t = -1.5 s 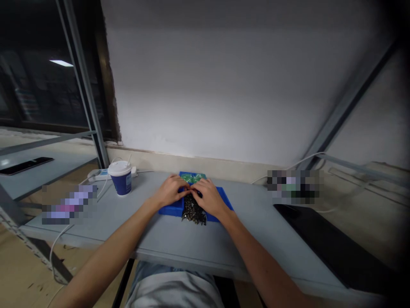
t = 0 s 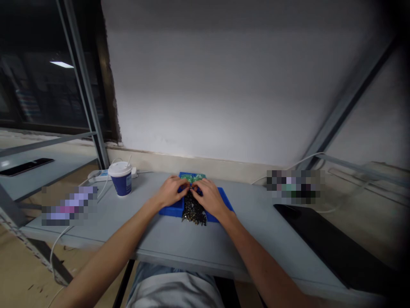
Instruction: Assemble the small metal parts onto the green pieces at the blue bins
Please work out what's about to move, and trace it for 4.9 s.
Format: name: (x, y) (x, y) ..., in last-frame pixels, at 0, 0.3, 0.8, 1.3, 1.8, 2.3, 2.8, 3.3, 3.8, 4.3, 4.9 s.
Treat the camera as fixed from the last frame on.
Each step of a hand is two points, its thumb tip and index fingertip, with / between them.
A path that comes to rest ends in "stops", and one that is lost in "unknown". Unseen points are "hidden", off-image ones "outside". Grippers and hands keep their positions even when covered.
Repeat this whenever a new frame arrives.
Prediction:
small metal part: (192, 187) (190, 187) (190, 188) (190, 188) (190, 187) (190, 188) (191, 188) (183, 183) (178, 190) hidden hidden
left hand: (188, 189)/(190, 188) (188, 189)/(191, 190) (188, 190)/(190, 192) (189, 190)/(191, 191) (189, 189)/(189, 191) (189, 190)/(189, 192) (189, 191)/(190, 193) (183, 185)/(183, 187) (177, 190)/(177, 191) (178, 189)/(178, 191) (181, 185)/(185, 184)
right hand: (193, 189)/(191, 190) (192, 188)/(190, 189) (192, 188)/(189, 191) (192, 188)/(190, 191) (193, 188)/(189, 188) (192, 188)/(189, 191) (192, 190)/(191, 195) (193, 189)/(191, 194) (196, 199)/(194, 202) (196, 200)/(194, 205) (196, 202)/(194, 204)

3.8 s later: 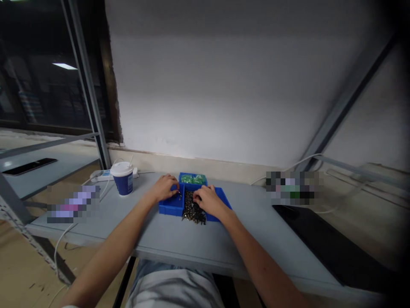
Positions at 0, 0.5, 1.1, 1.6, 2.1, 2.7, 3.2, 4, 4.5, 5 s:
small metal part: hidden hidden (192, 199) (192, 192) (190, 189) stops
left hand: (177, 190)/(178, 191) (178, 189)/(179, 191) (181, 185)/(185, 184) (187, 188)/(190, 188) (191, 194)/(191, 191) (188, 190)/(189, 189) stops
right hand: (196, 199)/(194, 202) (196, 200)/(194, 204) (196, 202)/(194, 204) (195, 197)/(191, 195) (192, 190)/(193, 188) (191, 188)/(189, 189) (191, 189)/(186, 187) (192, 186)/(190, 189) stops

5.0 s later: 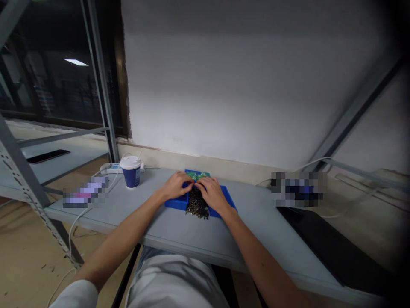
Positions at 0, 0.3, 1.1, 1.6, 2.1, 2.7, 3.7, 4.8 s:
left hand: (193, 185)/(194, 186) (194, 185)/(194, 187) (195, 187)/(195, 189) (197, 192)/(200, 191) (203, 215)/(201, 216) (205, 210)/(204, 211) (195, 189)/(195, 190) (196, 186)/(195, 187)
right hand: (196, 184)/(194, 186) (196, 184)/(195, 187) (214, 175)/(216, 185) (206, 178)/(212, 191) (205, 180)/(213, 192) (204, 180)/(208, 191) (199, 186)/(197, 189) (197, 186)/(194, 187)

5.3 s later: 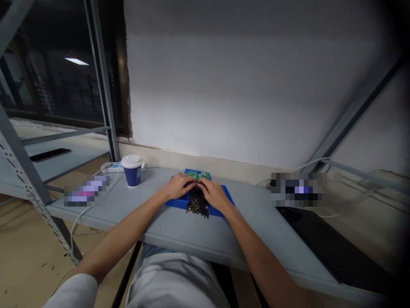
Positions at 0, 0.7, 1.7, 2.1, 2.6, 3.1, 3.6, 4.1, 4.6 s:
small metal part: (197, 182) (197, 183) (197, 184) (196, 183) (197, 183) (197, 184) (187, 177) hidden hidden
left hand: (196, 185)/(196, 185) (196, 186)/(196, 186) (196, 186)/(196, 186) (196, 186)/(196, 187) (196, 186)/(197, 186) (197, 187)/(197, 187) (188, 180)/(187, 179) (166, 163)/(166, 162) (139, 168)/(129, 156)

